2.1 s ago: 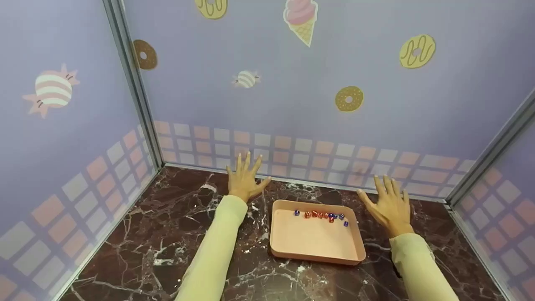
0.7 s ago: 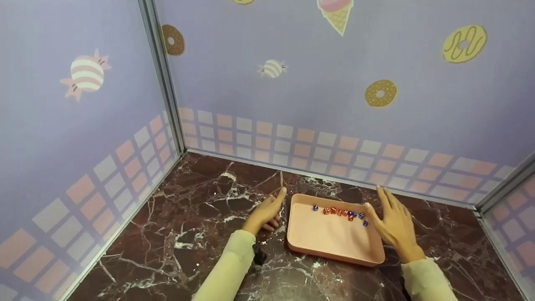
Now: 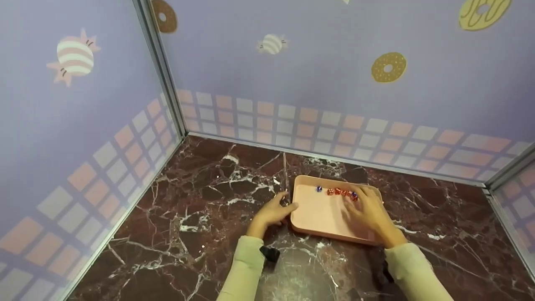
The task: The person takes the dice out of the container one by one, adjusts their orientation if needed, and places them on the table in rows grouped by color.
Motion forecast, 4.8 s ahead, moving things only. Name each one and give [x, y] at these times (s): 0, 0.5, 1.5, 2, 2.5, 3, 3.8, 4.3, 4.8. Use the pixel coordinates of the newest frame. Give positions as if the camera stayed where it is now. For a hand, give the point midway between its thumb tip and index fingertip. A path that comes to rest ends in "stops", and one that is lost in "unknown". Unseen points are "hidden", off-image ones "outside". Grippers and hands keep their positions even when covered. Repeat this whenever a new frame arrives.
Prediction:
red die: [330, 191] [330, 191] [330, 195] [323, 207] [308, 216] [303, 249] stops
right hand: [344, 189] [333, 188] [327, 192] [321, 203] [303, 212] [297, 246] [296, 244] [316, 215] [332, 196]

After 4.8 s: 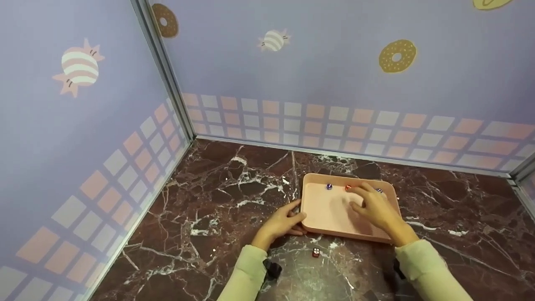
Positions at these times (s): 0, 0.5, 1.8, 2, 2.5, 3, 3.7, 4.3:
red die: [348, 188] [348, 188] [345, 200] [347, 202] [356, 212] [349, 220] [340, 248] [334, 252]
right hand: [343, 194] [344, 185] [342, 199] [344, 202] [351, 213] [343, 220] [337, 247] [328, 250]

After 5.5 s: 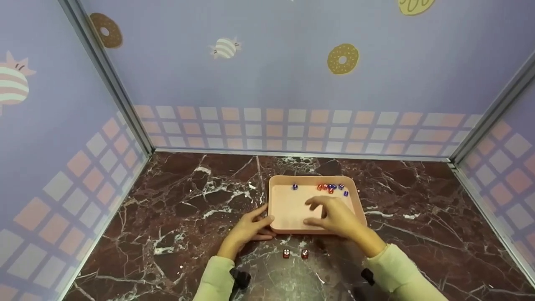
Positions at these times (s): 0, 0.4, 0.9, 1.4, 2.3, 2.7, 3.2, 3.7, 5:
red die: [325, 186] [325, 186] [325, 186] [326, 187] [326, 196] [328, 204] [334, 215] [335, 216] [321, 255]
right hand: [301, 210] [316, 191] [319, 184] [322, 188] [325, 197] [327, 205] [329, 214] [329, 216] [314, 258]

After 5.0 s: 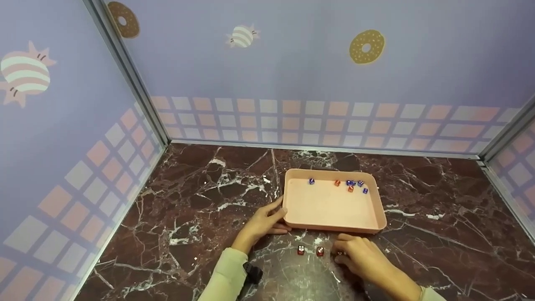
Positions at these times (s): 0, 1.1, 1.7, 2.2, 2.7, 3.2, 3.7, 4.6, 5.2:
red die: [337, 182] [337, 182] [337, 182] [338, 184] [339, 188] [339, 193] [343, 202] [351, 215] [353, 237]
right hand: [331, 256] [345, 199] [336, 181] [338, 183] [338, 187] [338, 192] [341, 201] [348, 214] [348, 234]

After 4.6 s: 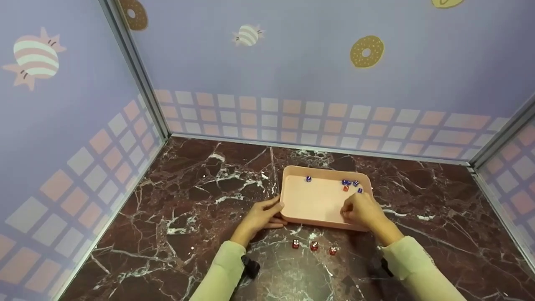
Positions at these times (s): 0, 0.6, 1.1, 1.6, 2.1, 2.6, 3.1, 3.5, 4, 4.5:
red die: [345, 212] [346, 233] [352, 250] stops
red die: [345, 188] [345, 188] [345, 188] [345, 188] [345, 188] [345, 188] [345, 188] [345, 188] [347, 190] [343, 212]
right hand: [342, 211] [342, 229] [346, 250] [345, 251] [341, 236] [345, 200] [346, 190] [341, 185] [342, 188] [342, 208]

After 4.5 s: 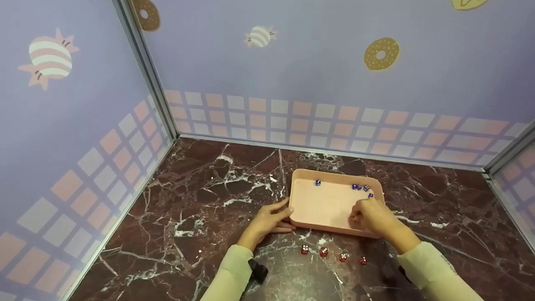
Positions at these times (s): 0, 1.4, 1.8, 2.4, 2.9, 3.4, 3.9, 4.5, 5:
red die: [354, 217] [391, 265] [386, 263] [386, 262] [385, 264] [385, 264] hidden hidden hidden
right hand: [352, 213] [382, 260] [384, 265] [378, 262] [362, 234] [331, 207] [315, 187] [314, 184] [317, 193]

